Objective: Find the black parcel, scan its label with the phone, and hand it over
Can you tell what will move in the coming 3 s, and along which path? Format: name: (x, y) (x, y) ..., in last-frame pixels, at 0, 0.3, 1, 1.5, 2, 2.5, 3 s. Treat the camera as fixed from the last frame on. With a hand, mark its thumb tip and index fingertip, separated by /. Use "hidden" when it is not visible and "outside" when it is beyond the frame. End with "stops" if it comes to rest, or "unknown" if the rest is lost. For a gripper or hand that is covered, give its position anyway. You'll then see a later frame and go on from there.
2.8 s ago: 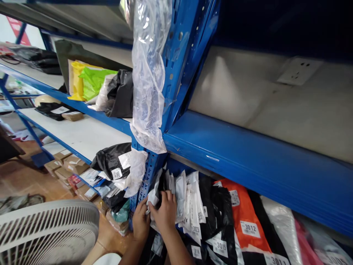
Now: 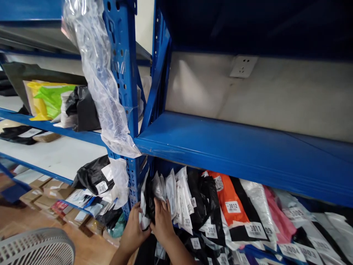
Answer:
pale gray plastic parcel: (144, 202) (145, 197) (144, 195) (145, 196) (145, 197) (145, 204) (145, 202)
left hand: (147, 224)/(145, 210) (149, 213)/(144, 198) (143, 212)/(142, 206) (146, 212)/(148, 204) (147, 224)/(153, 217) (141, 226)/(150, 216) (140, 201)/(145, 202)
right hand: (154, 221)/(153, 198) (152, 208)/(152, 192) (150, 205)/(152, 196) (153, 208)/(154, 198) (156, 206)/(154, 197) (155, 200)/(153, 193) (160, 208)/(158, 198)

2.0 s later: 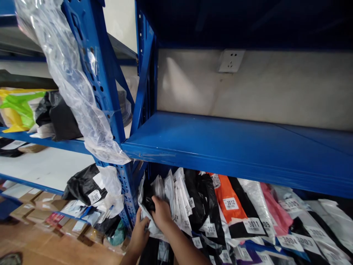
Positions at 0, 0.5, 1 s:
left hand: (146, 230)/(152, 221) (139, 232)/(149, 221) (136, 207)/(142, 207)

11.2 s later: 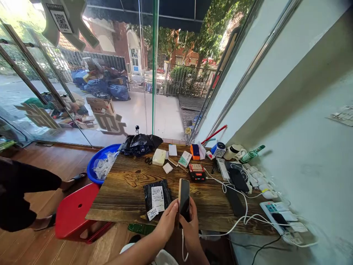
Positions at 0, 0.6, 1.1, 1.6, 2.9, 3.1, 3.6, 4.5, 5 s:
smartphone with charging cable: (184, 199) (182, 207) (184, 211) (184, 210) (178, 215) (178, 215) (174, 210) stops
left hand: (180, 203)/(184, 202) (175, 214)/(179, 203) (176, 216)/(181, 205) (175, 214)/(179, 203) (169, 208)/(179, 202) (168, 207)/(178, 201) (164, 202)/(173, 203) (166, 204)/(168, 198) (165, 234)/(167, 198)
right hand: (178, 212)/(187, 198) (175, 219)/(188, 205) (174, 221)/(191, 207) (175, 218)/(190, 207) (179, 212)/(181, 203) (176, 212)/(180, 202) (176, 217)/(177, 201) (179, 208)/(176, 200) (184, 211)/(179, 202)

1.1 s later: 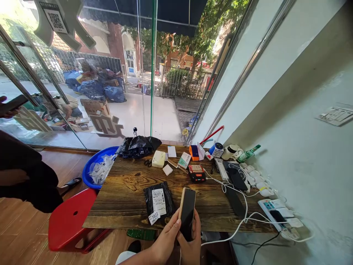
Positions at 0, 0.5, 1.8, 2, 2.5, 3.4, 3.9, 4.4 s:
smartphone with charging cable: (188, 213) (187, 212) (182, 217) (182, 218) (177, 212) stops
left hand: (181, 219)/(184, 207) (179, 217)/(182, 206) (173, 211)/(182, 204) (172, 210)/(181, 204) (167, 205)/(176, 205) (170, 207)/(170, 200) (170, 238)/(169, 201) (169, 233)/(168, 200)
right hand: (178, 224)/(193, 209) (179, 221)/(193, 209) (183, 215)/(184, 204) (180, 214)/(183, 204) (180, 220)/(180, 203) (184, 210)/(180, 202) (188, 213)/(182, 204) (183, 211)/(180, 206)

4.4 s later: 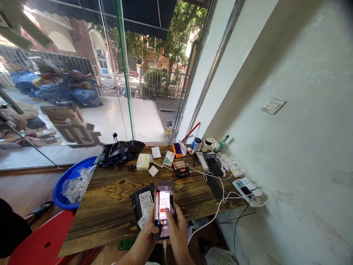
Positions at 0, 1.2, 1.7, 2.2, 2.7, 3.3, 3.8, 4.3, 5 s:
smartphone with charging cable: (164, 211) (162, 209) (157, 211) (154, 214) (154, 213) (161, 214) stops
left hand: (156, 232)/(154, 201) (156, 226)/(155, 200) (156, 223)/(152, 207) (153, 222)/(148, 209) (154, 222)/(148, 208) (157, 227)/(154, 207) (159, 229)/(157, 206) (159, 236)/(155, 203) (158, 231)/(155, 204)
right hand: (167, 207)/(166, 204) (170, 199)/(164, 202) (164, 198)/(154, 205) (159, 197)/(149, 206) (159, 196)/(150, 205) (160, 189)/(161, 191) (163, 190)/(163, 192) (167, 221)/(163, 206) (166, 223)/(164, 204)

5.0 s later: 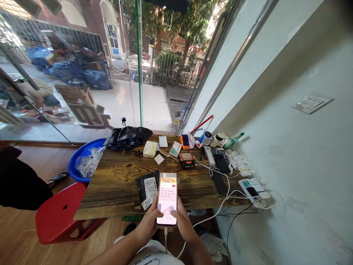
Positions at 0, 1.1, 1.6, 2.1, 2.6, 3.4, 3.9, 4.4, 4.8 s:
left hand: (162, 216)/(160, 190) (164, 214)/(163, 191) (164, 213)/(160, 190) (165, 207)/(160, 190) (164, 210)/(163, 191) (161, 207)/(159, 190) (163, 209)/(161, 192) (164, 212)/(165, 191) (165, 212)/(166, 192)
right hand: (171, 211)/(169, 192) (175, 213)/(171, 193) (172, 206)/(169, 194) (169, 212)/(169, 193) (180, 189)/(172, 192) (175, 196)/(171, 197) (176, 192)/(174, 192) (174, 187)/(170, 189) (177, 187)/(172, 189)

